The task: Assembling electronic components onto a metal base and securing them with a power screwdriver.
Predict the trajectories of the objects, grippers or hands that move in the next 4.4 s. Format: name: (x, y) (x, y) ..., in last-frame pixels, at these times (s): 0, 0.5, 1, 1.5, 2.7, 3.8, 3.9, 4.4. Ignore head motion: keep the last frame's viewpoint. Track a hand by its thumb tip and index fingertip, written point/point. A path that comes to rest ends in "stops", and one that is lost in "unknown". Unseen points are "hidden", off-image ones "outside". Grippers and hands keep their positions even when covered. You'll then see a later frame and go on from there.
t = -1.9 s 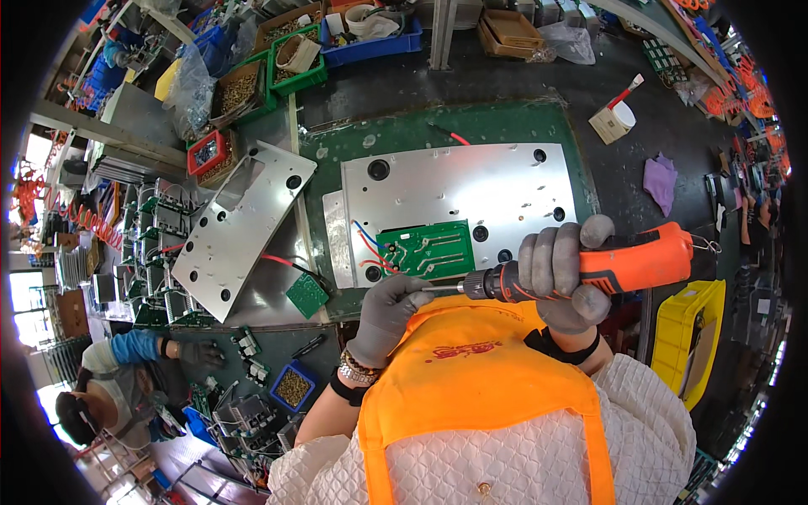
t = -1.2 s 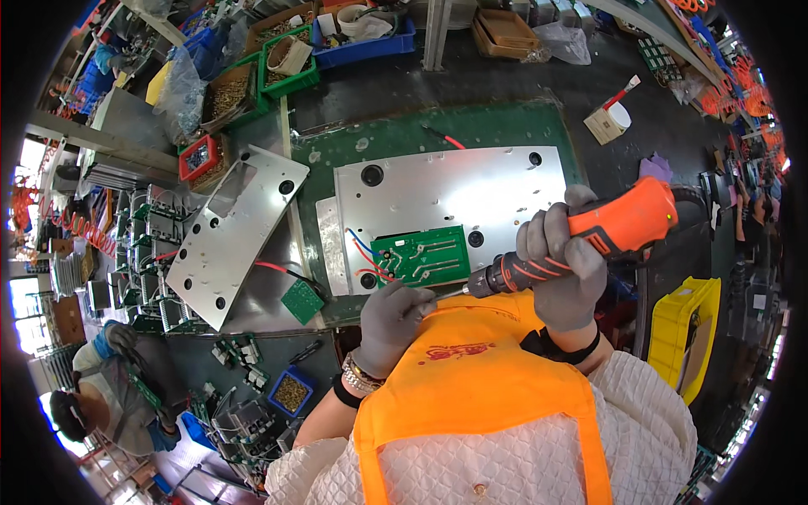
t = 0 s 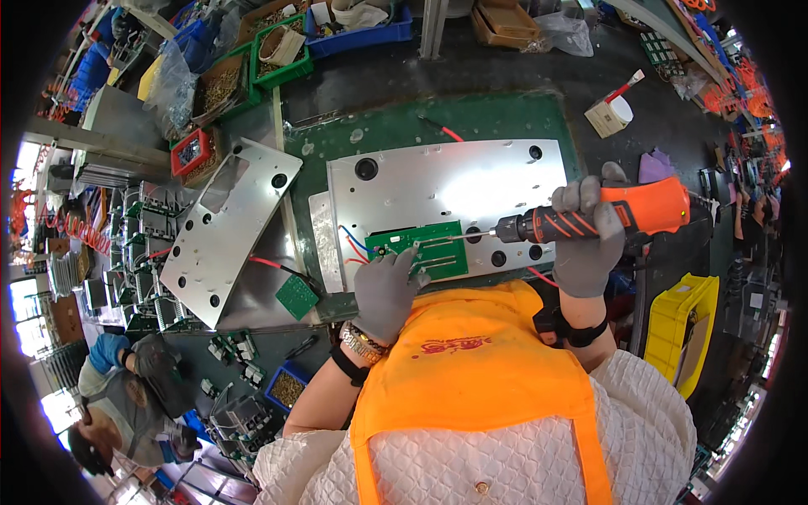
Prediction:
orange power screwdriver: (600, 215) (591, 219) (574, 210) (580, 209) (572, 208) (534, 229) stops
left hand: (426, 277)/(414, 256) (424, 277)/(413, 276) (419, 286)/(409, 290) (374, 249)/(369, 248) (362, 249)/(365, 246) (371, 244)/(372, 244) stops
right hand: (603, 209)/(606, 167) (563, 216)/(580, 176) (536, 215)/(554, 173) (550, 214)/(562, 168) (533, 216)/(550, 172) (483, 232)/(491, 201) (484, 232)/(492, 201) (487, 232)/(492, 192)

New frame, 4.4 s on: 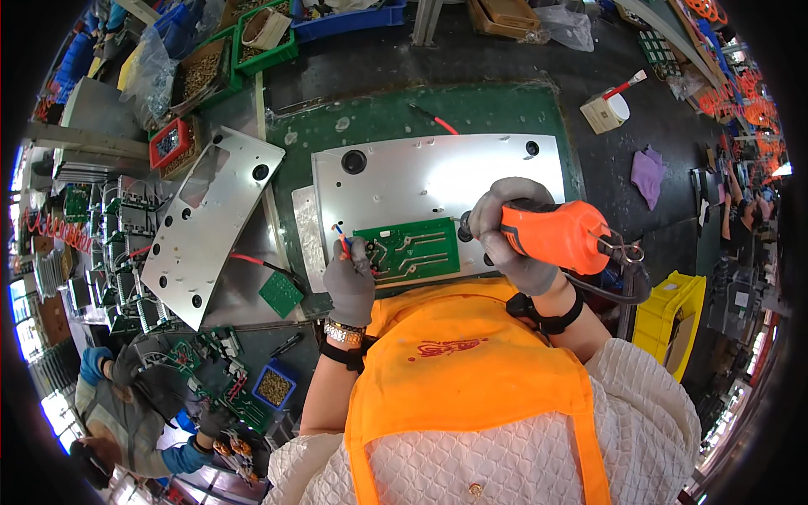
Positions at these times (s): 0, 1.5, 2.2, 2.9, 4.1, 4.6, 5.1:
orange power screwdriver: (540, 234) (539, 239) (534, 232) (563, 259) (556, 259) (537, 194) (505, 209)
left hand: (358, 242)/(358, 244) (366, 244)/(360, 244) (365, 242)/(359, 243) (395, 263)/(408, 261) (419, 288)/(411, 283) (417, 275)/(415, 267) (406, 279)/(415, 272)
right hand: (485, 237)/(494, 197) (495, 241)/(500, 206) (483, 239)/(483, 188) (540, 288)/(555, 220) (549, 289)/(554, 212) (531, 193)/(526, 146) (456, 227)/(460, 185)

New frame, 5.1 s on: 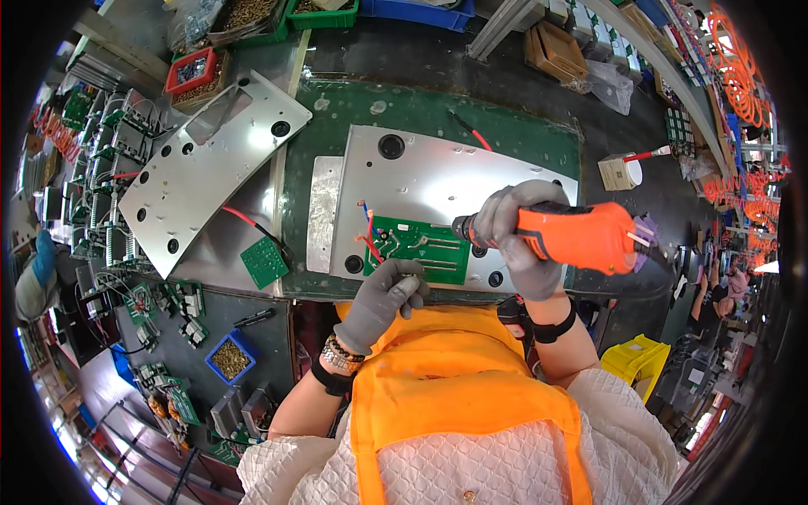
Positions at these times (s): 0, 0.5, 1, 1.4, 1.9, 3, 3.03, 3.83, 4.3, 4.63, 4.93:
orange power screwdriver: (555, 234) (527, 246) (564, 275) (566, 261) (538, 246) (505, 190) (499, 187) (512, 256) (551, 269) (530, 229) (487, 188)
left hand: (411, 279)/(421, 274) (416, 279)/(419, 278) (394, 272)/(400, 271) (397, 277)/(402, 276) (386, 283)/(394, 281) (385, 287)/(397, 282) (384, 288)/(396, 283) (382, 280)/(390, 273) (391, 279)/(394, 275) (389, 285)/(392, 276) (369, 291)/(381, 280)
right hand: (501, 239)/(522, 200) (467, 250)/(475, 221) (537, 306)/(557, 248) (551, 287)/(561, 226) (536, 258)/(544, 201) (465, 197)/(471, 145) (457, 197)/(464, 146) (489, 283)/(497, 210) (555, 304)/(562, 227) (540, 236)/(536, 166) (440, 199)/(446, 147)

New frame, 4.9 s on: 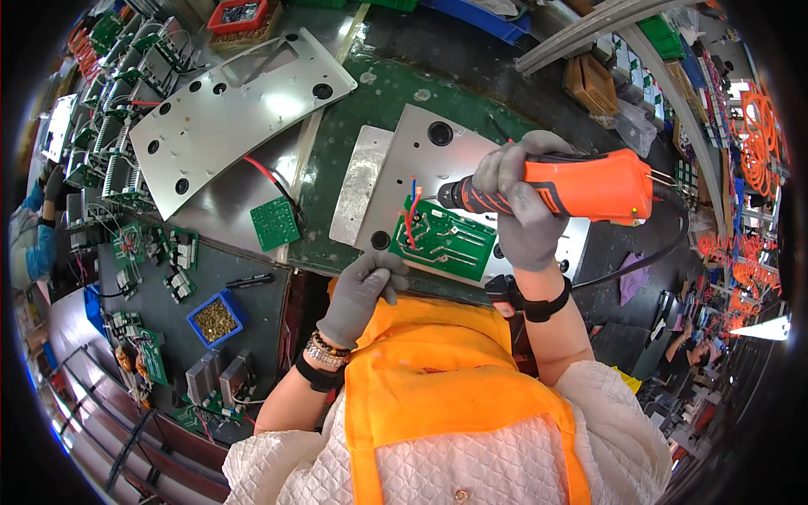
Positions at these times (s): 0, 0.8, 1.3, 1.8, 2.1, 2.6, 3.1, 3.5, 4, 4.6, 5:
orange power screwdriver: (555, 189) (513, 217) (553, 263) (560, 290) (560, 289) (539, 285) (549, 285) (534, 271) (488, 312) (529, 326) (572, 324)
left hand: (388, 271)/(401, 262) (380, 268)/(391, 260) (382, 264)/(388, 258) (395, 278)/(390, 270) (396, 280)/(395, 271) (394, 279)/(388, 272) (394, 282)/(386, 272) (378, 277)/(379, 258) (367, 274)/(374, 272) (380, 278)/(381, 272) (396, 283)/(395, 275)
right hand: (511, 189)/(525, 144) (436, 212)/(444, 184) (474, 246)/(500, 211) (536, 314)/(559, 251) (535, 309)/(556, 249) (510, 298)/(527, 238) (531, 300)/(549, 242) (491, 276)/(516, 236) (423, 307)/(429, 288) (460, 335)/(476, 305) (533, 348)/(563, 294)

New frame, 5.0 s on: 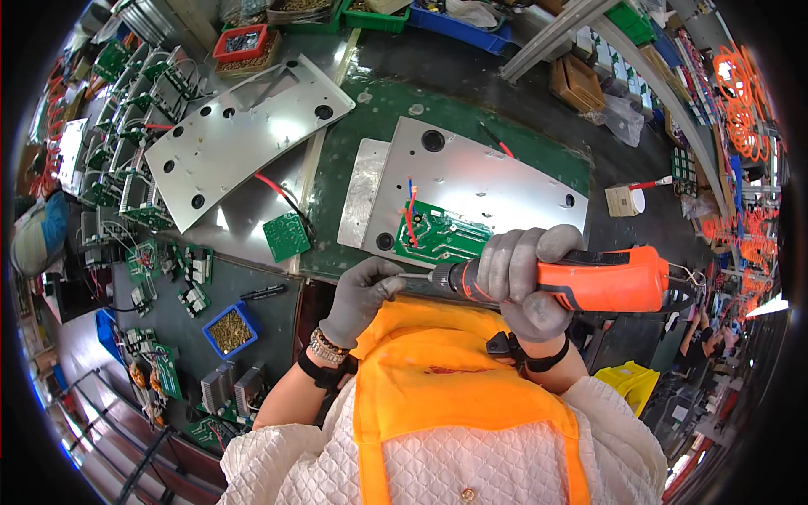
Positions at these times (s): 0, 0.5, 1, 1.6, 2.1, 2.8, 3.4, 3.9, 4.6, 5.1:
orange power screwdriver: (558, 280) (577, 280) (566, 279) (538, 302) (594, 295) (608, 292) (602, 296) (596, 295) (610, 300) (609, 306)
left hand: (402, 282)/(400, 274) (423, 295)/(420, 284) (407, 279)/(419, 270) (412, 278)/(423, 272) (425, 280)/(424, 278) (439, 290)/(439, 281) (435, 280)/(443, 277) (432, 276)/(440, 273) (459, 295)/(462, 284) (455, 298)/(455, 285)
right hand: (525, 308)/(545, 253) (552, 295)/(568, 248) (524, 283)/(544, 252) (480, 299)/(497, 289) (562, 316)/(584, 270) (598, 303)/(609, 266) (576, 296)/(594, 268) (565, 294)/(586, 268) (600, 307)/(616, 271) (596, 314)/(613, 282)

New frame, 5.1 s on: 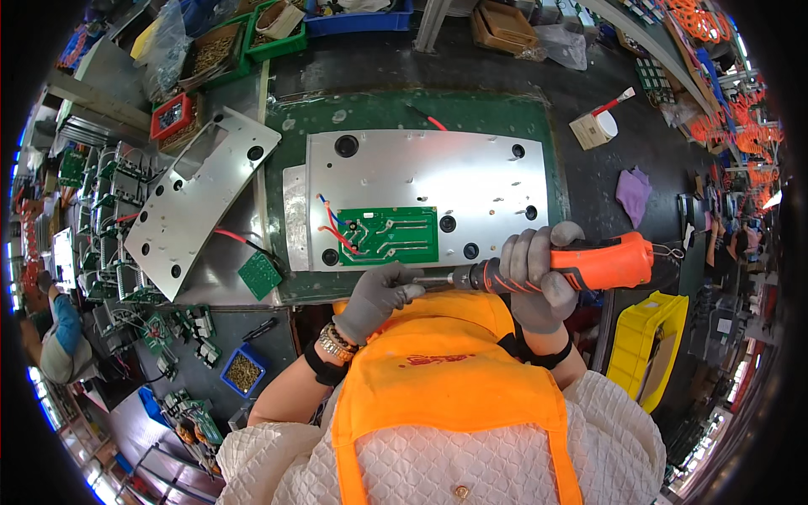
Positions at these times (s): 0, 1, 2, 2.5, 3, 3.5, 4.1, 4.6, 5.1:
orange power screwdriver: (561, 269) (512, 293) (520, 282) (529, 246) (679, 303) (678, 291) (671, 257) (664, 249) (661, 243)
small square green circuit board: (260, 275) (260, 275) (260, 275) (260, 275) (263, 268) (226, 273) (290, 223) (333, 202) (346, 181)
left hand: (418, 290)/(418, 277) (398, 278)/(405, 273) (387, 291)/(390, 289) (388, 311)/(384, 294) (284, 279)/(258, 255) (234, 282)/(226, 267) (262, 243)/(250, 210) (302, 216)/(291, 188) (314, 195)/(309, 170)
right hand: (547, 281)/(559, 239) (462, 289)/(470, 278) (515, 310)/(528, 251) (529, 247)/(530, 192) (698, 319)/(718, 275) (699, 304)/(710, 267) (701, 265)/(706, 227) (692, 251)/(693, 217) (686, 245)/(688, 213)

